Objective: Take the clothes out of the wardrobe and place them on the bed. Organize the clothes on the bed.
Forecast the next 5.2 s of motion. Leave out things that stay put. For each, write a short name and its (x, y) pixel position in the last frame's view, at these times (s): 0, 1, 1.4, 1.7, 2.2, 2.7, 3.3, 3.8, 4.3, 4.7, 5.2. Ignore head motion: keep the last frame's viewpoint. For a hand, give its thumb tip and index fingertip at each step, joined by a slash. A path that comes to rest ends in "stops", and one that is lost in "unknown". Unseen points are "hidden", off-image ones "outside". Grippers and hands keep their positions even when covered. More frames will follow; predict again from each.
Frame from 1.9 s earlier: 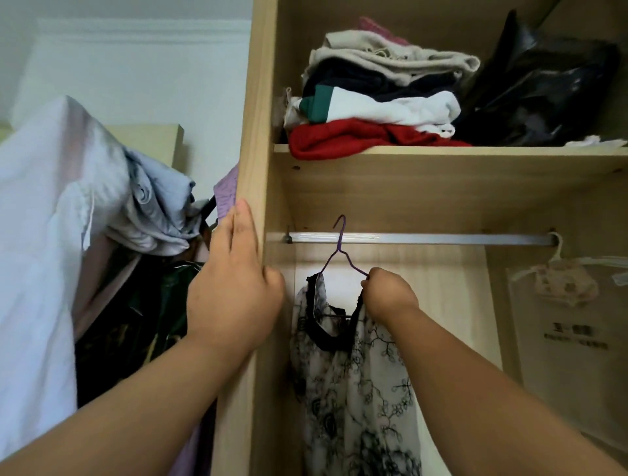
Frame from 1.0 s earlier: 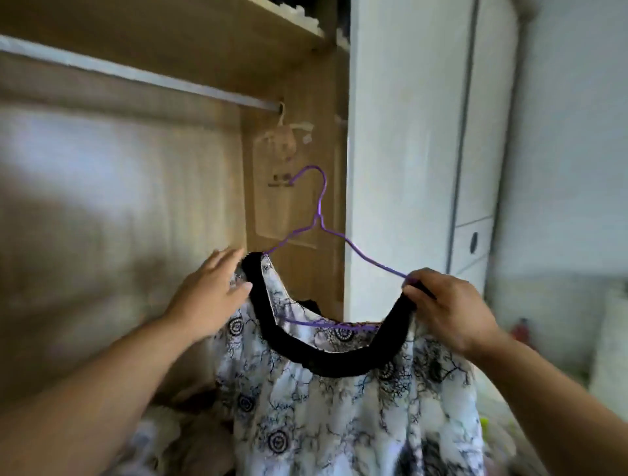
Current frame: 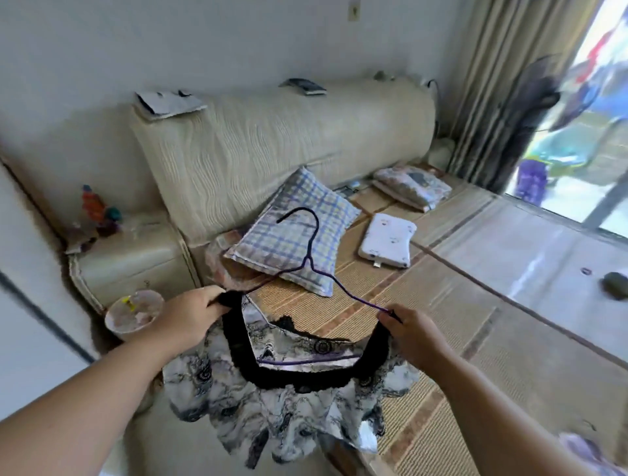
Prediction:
white floral blouse with black collar on hanger: (289, 404) (413, 400) (401, 401) (402, 391) (388, 380) stops
white camisole with red trim on hanger: hidden hidden hidden hidden outside outside outside outside outside outside (414, 394)
left hand: (233, 302)/(234, 307) (410, 292)/(406, 298) (408, 311)/(402, 312) (429, 332)/(433, 312) (510, 381)/(525, 363) outside outside outside outside (621, 460)/(621, 473) (392, 277)/(393, 284)
right hand: (378, 316)/(380, 327) (497, 355)/(495, 358) (475, 361)/(481, 364) (465, 364)/(485, 357) (546, 430)/(574, 430) outside outside outside outside outside (528, 351)/(518, 350)

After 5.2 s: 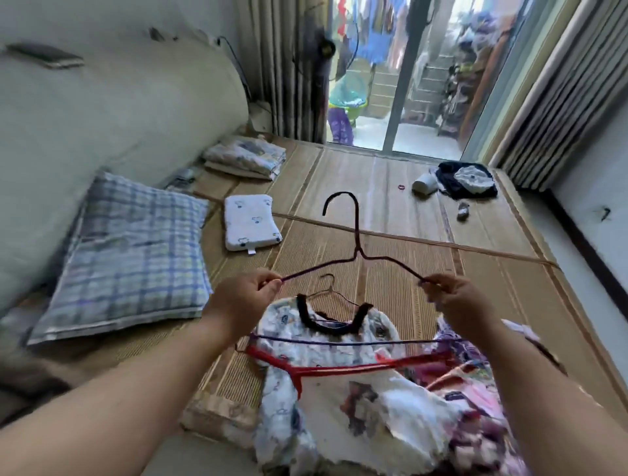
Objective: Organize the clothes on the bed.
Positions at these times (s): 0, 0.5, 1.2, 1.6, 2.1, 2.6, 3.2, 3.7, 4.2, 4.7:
white camisole with red trim on hanger: (368, 412) (29, 389) (53, 275) (98, 283) (113, 290) (85, 313) stops
pink floral dress on hanger: (486, 422) (486, 422) (486, 422) (486, 422) (486, 422) (486, 422) (486, 422) (486, 422) (486, 422) (539, 447)
left hand: (282, 279)/(285, 284) outside (2, 181)/(8, 186) (67, 202)/(72, 206) (105, 221)/(109, 214) (166, 221)/(184, 206) (309, 411)/(343, 386) (464, 404)/(483, 386) (504, 364)/(501, 349) (495, 399)/(484, 381)
right hand: (421, 286)/(417, 291) (142, 245)/(133, 245) (114, 191)/(112, 193) (141, 219)/(138, 221) (139, 225)/(152, 212) (182, 233)/(202, 220) (344, 458)/(387, 425) (536, 470)/(558, 446) (577, 408)/(575, 388) (534, 378)/(524, 372)

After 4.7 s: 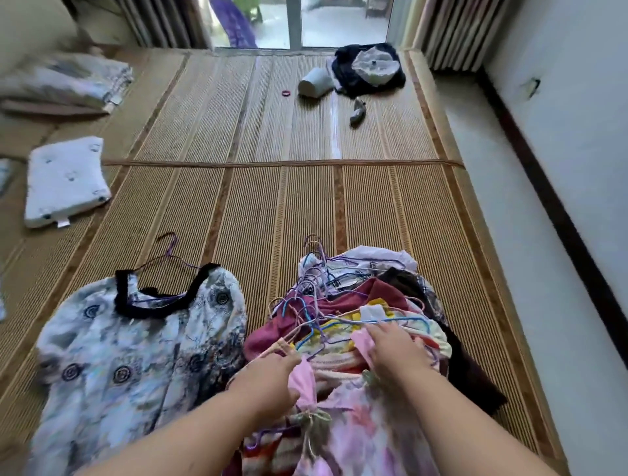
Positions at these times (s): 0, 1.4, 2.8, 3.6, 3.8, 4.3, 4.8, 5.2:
pink floral dress on hanger: (358, 427) outside (27, 351) outside stops
red and cream striped shirt on hanger: (270, 451) (270, 451) (270, 451) (270, 451) (270, 451) (270, 451) (270, 451) (333, 410)
left hand: (295, 388)/(300, 356) outside outside outside outside outside/(137, 433) (305, 402)/(304, 351) (296, 364)/(287, 323)
right hand: (364, 338)/(362, 326) outside outside outside outside outside/(269, 456) (395, 390)/(391, 348) (387, 338)/(378, 312)

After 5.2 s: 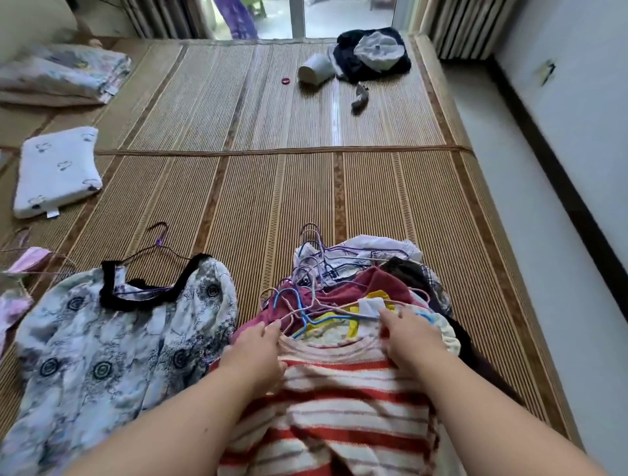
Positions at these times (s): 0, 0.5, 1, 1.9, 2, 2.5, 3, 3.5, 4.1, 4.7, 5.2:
red and cream striped shirt on hanger: (329, 412) (336, 409) outside outside outside (88, 337) (166, 327) (136, 350) stops
black and white checkered dress on blue hanger: (370, 474) (370, 474) (370, 474) (370, 474) (370, 474) (370, 474) (370, 474) (370, 474) (370, 474) (349, 448) (339, 444)
left hand: (286, 360)/(278, 315) (238, 330)/(243, 344) outside outside outside outside (107, 247)/(107, 234) (91, 292)/(99, 257) (229, 435)/(247, 369) (287, 384)/(280, 360) (219, 377)/(213, 403)
right hand: (388, 333)/(379, 305) (398, 337)/(389, 328) (210, 383)/(211, 422) outside outside (115, 232)/(108, 240) (178, 251)/(181, 240) (150, 284)/(156, 246) (332, 420)/(347, 363) (388, 329)/(382, 307) (387, 309)/(383, 307)

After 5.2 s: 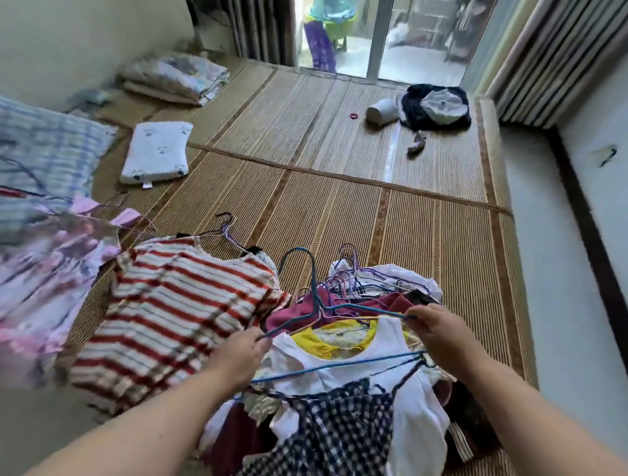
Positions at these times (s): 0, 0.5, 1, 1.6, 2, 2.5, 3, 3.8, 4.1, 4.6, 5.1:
black and white checkered dress on blue hanger: (334, 432) (146, 429) outside outside (76, 265) (80, 262) (53, 291) stops
white tank top on hanger: (392, 368) (392, 368) (392, 368) (392, 368) (392, 368) (392, 368) (392, 368) (392, 368) (392, 368) (349, 419) (354, 408)
left hand: (270, 336)/(262, 352) outside outside outside (24, 191)/(26, 197) (67, 199)/(71, 187) (23, 217)/(37, 191) (205, 410)/(231, 357) (298, 384)/(303, 348) (303, 364)/(293, 331) (294, 351)/(288, 323)
right hand: (404, 320)/(401, 319) (164, 272)/(170, 276) outside (42, 186)/(44, 192) (121, 208)/(115, 208) (119, 211)/(134, 203) (61, 218)/(70, 199) (314, 433)/(333, 390) (392, 383)/(395, 348) (384, 324)/(372, 311) (396, 327)/(383, 314)

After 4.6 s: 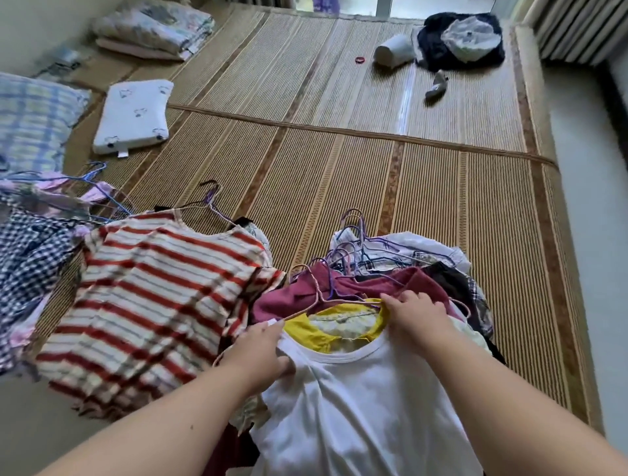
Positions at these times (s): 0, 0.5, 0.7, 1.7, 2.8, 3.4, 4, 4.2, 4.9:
white tank top on hanger: (358, 412) (362, 404) (363, 400) (306, 469) outside outside outside outside outside
left hand: (292, 361)/(283, 319) (277, 348)/(272, 310) (281, 350)/(277, 321) outside unknown
right hand: (396, 308)/(381, 291) (413, 313)/(396, 297) (393, 315)/(382, 306) (458, 320)/(419, 192) unknown

